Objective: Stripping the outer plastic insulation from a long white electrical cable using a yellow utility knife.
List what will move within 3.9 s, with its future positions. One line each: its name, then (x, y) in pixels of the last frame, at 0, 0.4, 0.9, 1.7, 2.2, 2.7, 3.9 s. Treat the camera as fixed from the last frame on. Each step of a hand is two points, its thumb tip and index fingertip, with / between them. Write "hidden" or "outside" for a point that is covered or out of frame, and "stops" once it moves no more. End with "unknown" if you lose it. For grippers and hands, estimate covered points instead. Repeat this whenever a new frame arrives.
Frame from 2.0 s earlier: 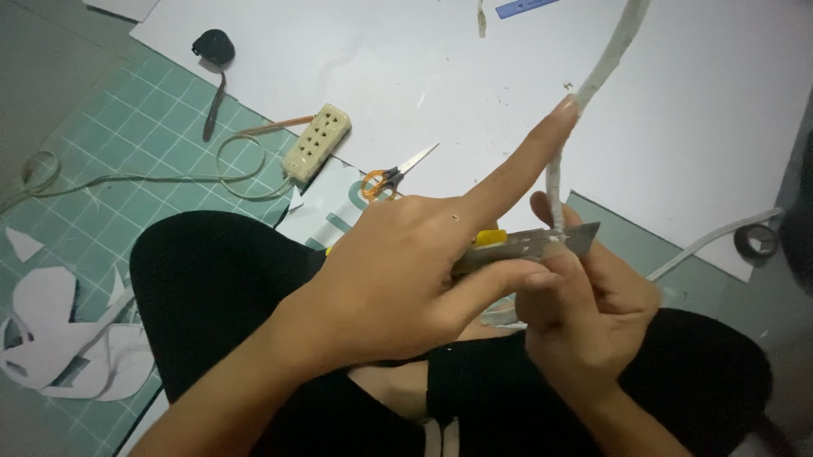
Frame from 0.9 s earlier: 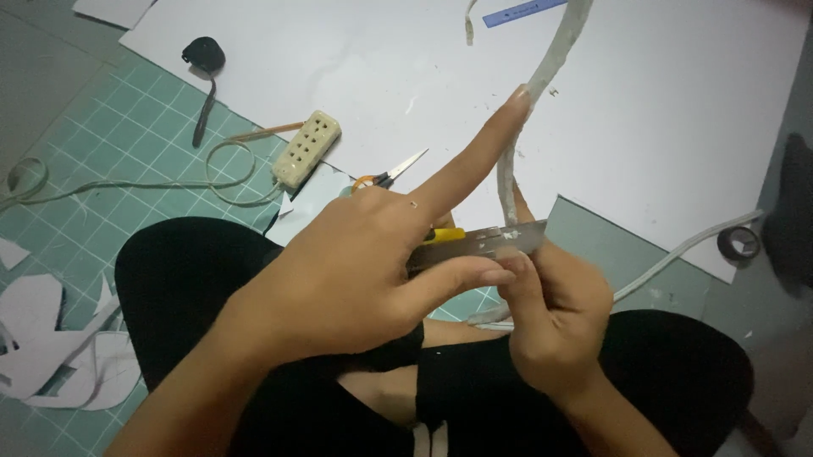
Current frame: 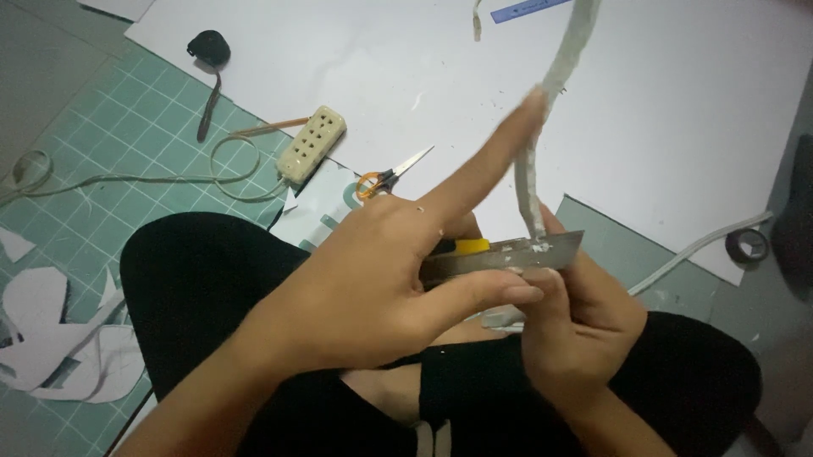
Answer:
yellow and black utility knife: (457, 256) (412, 188) (417, 189) (414, 195) (403, 186) (400, 128) (408, 135)
long white electrical cable: (535, 223) (524, 220) (507, 220) (506, 225) (508, 222) (483, 224) (483, 217)
left hand: (533, 279)/(521, 95) (485, 208)/(474, 123) (474, 200)/(461, 139) (467, 200)/(468, 161) (457, 188)/(456, 144) (451, 109)/(466, 93) (470, 129)/(485, 109)
right hand: (536, 270)/(542, 213) (533, 238)/(503, 184) (514, 242)/(495, 192) (499, 254)/(508, 201) (499, 251)/(506, 198) (480, 259)/(485, 206) (486, 244)/(477, 208)

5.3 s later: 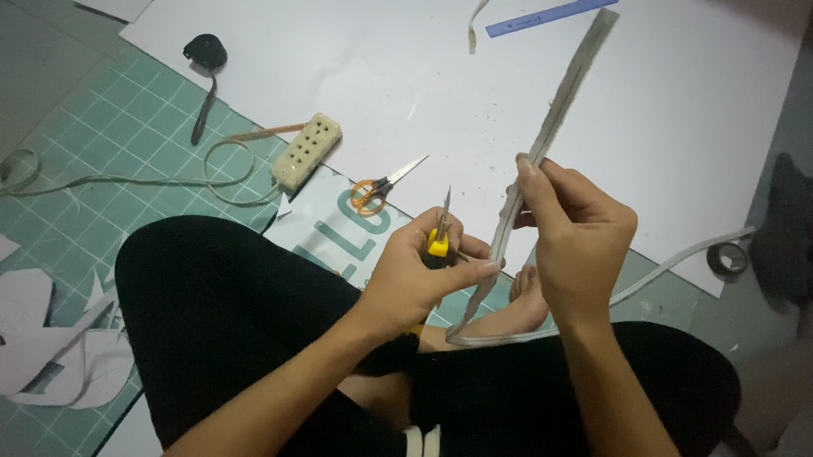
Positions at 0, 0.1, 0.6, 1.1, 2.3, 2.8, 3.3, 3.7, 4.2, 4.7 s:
yellow and black utility knife: (436, 255) (435, 255) (435, 255) (423, 245) (443, 242) (453, 236) (457, 241) (460, 237) stops
long white electrical cable: (500, 241) (499, 241) (499, 238) (483, 237) (503, 213) (519, 208) (519, 214) (523, 208) stops
left hand: (487, 270)/(463, 252) (486, 267)/(462, 250) (486, 266)/(460, 250) (475, 254)/(449, 240) (488, 243)/(465, 119) (502, 236)/(477, 116) (503, 242)/(480, 109) (509, 237)/(490, 120) (512, 237)/(499, 114) (507, 233)/(497, 112)
right hand: (530, 172)/(523, 168) (530, 171)/(525, 155) (548, 167)/(518, 154) (490, 224)/(479, 188) (508, 251)/(480, 243) (527, 241)/(499, 237) (523, 249)/(493, 193) (532, 247)/(511, 268) (534, 236)/(503, 239) (529, 237)/(500, 207)

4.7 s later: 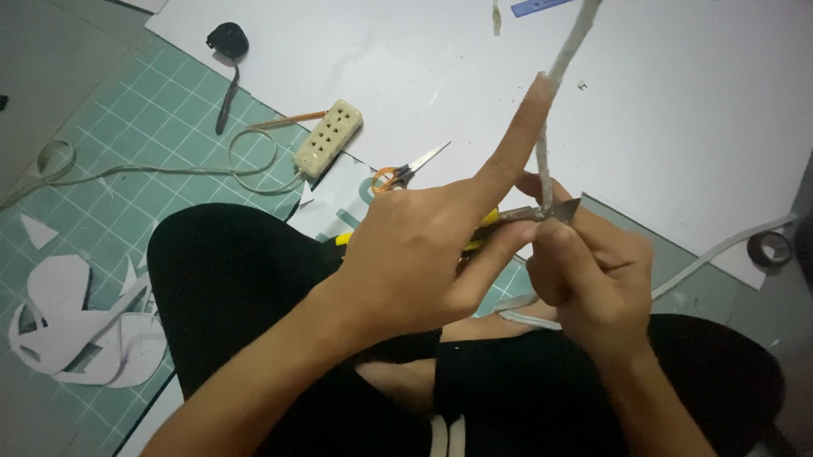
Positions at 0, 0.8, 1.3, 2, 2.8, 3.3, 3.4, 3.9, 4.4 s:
yellow and black utility knife: (480, 227) (451, 174) (417, 166) (424, 153) (436, 181) (439, 185) (446, 186) (462, 227) (460, 228)
long white electrical cable: (547, 197) (537, 191) (509, 213) (502, 199) (508, 203) (513, 210) (518, 201) (513, 179) (516, 188)
left hand: (530, 226)/(521, 94) (503, 158)/(467, 68) (462, 113)/(483, 102) (482, 152)/(488, 110) (486, 181)/(492, 140) (498, 196)/(500, 155) (507, 194)/(509, 142) (503, 237)/(464, 103) (501, 239)/(498, 116)
right hand: (554, 230)/(522, 198) (553, 197)/(515, 160) (519, 247)/(488, 218) (507, 225)/(488, 218) (507, 226)/(496, 203) (504, 236)/(507, 166) (509, 223)/(514, 158) (546, 218)/(515, 191) (555, 241)/(513, 210)

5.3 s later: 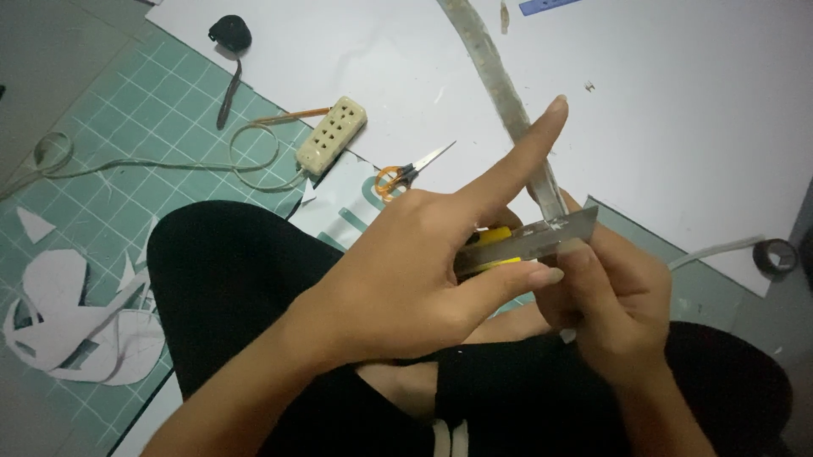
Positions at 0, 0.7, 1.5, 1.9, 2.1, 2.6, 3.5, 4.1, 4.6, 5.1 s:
yellow and black utility knife: (478, 250) (485, 251) (487, 245) (497, 252) (500, 251) (494, 249) (510, 230) (450, 172) (426, 184) (399, 163)
long white electrical cable: (551, 206) (554, 204) (550, 199) (560, 209) (561, 207) (552, 205) (564, 194) (533, 209) (492, 220) (478, 227)
left hand: (539, 267)/(555, 99) (547, 270)/(548, 94) (549, 261)/(563, 100) (559, 266)/(572, 111) (553, 265)/(575, 114) (534, 272)/(570, 84) (564, 244)/(589, 102) (524, 168)/(487, 87) (491, 141)/(487, 137) (395, 61)/(454, 57)
right hand: (576, 255)/(539, 250) (578, 252)/(538, 239) (576, 247)/(549, 269) (587, 258)/(573, 289) (588, 257)/(575, 292) (573, 250)/(540, 244) (585, 238)/(575, 280) (536, 237)/(511, 180) (493, 257)/(481, 216) (526, 267)/(501, 247)

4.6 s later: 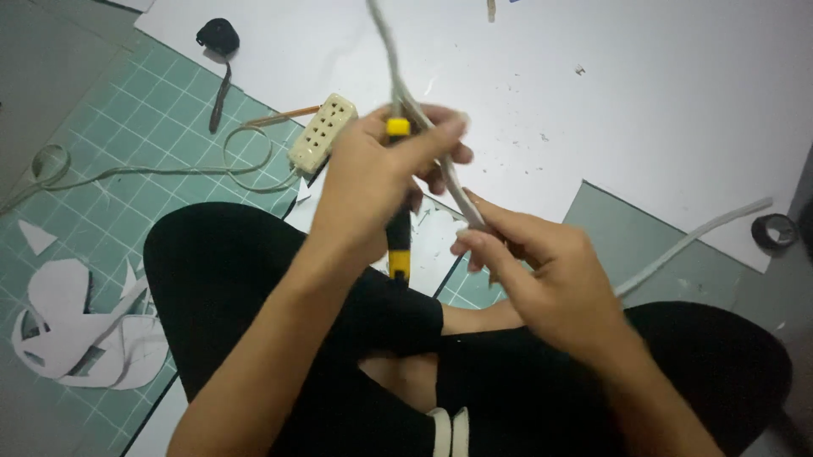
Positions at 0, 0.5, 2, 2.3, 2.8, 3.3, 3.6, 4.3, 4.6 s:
yellow and black utility knife: (399, 178) (372, 159) (418, 206) (413, 207) (416, 207) (416, 197) (431, 203) (431, 226) (432, 231)
long white electrical cable: (467, 209) (453, 217) (473, 236) (468, 229) (481, 222) (492, 216) (527, 194) (498, 190) (503, 195)
left hand: (458, 131)/(457, 126) (353, 57)/(422, 49) (406, 126)/(428, 118) (401, 123)/(426, 113) (449, 148)/(482, 127) (465, 184)/(494, 122) (478, 188)/(446, 81) (504, 232)/(496, 96) (503, 235)/(491, 91)
right hand: (472, 247)/(459, 206) (504, 255)/(479, 236) (499, 198)/(444, 242) (476, 236)/(447, 247) (490, 215)/(444, 205) (513, 199)/(473, 215) (546, 186)/(491, 154) (542, 209)/(505, 247) (544, 220)/(493, 243)

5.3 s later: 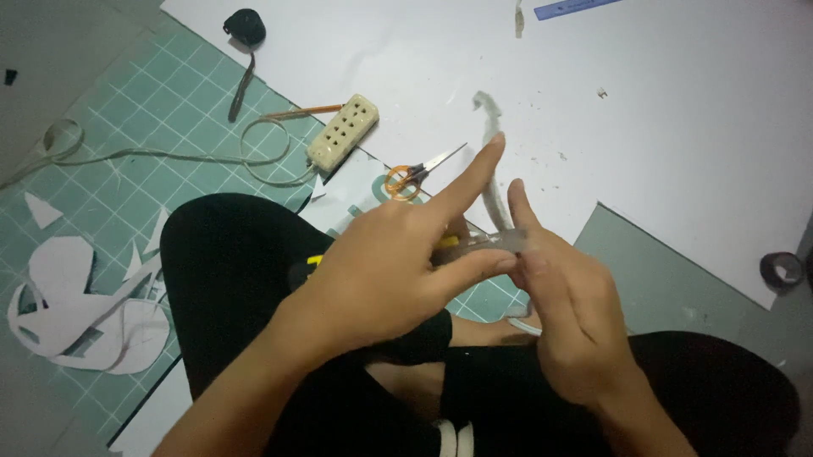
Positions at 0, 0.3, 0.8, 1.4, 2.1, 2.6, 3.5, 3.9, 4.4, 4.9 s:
yellow and black utility knife: (442, 250) (397, 273) (346, 299) (340, 306) (325, 327) (319, 331) stops
long white electrical cable: (502, 221) (441, 240) (389, 266) (399, 277) (390, 293) (364, 302) stops
left hand: (511, 255)/(496, 132) (449, 269)/(434, 173) (380, 299)/(375, 212) (383, 311)/(390, 226) (378, 329)/(389, 240) (358, 341)/(368, 261) (356, 336)/(366, 265) (358, 336)/(362, 261) (363, 334)/(367, 265) (364, 337)/(368, 266)
right hand: (535, 258)/(494, 233) (484, 270)/(449, 287) (417, 286)/(408, 299) (418, 297)/(405, 292) (409, 318)/(390, 312) (385, 321)/(367, 329) (389, 323)/(375, 333) (389, 324)/(375, 334) (389, 328)/(374, 317) (387, 332)/(368, 314)

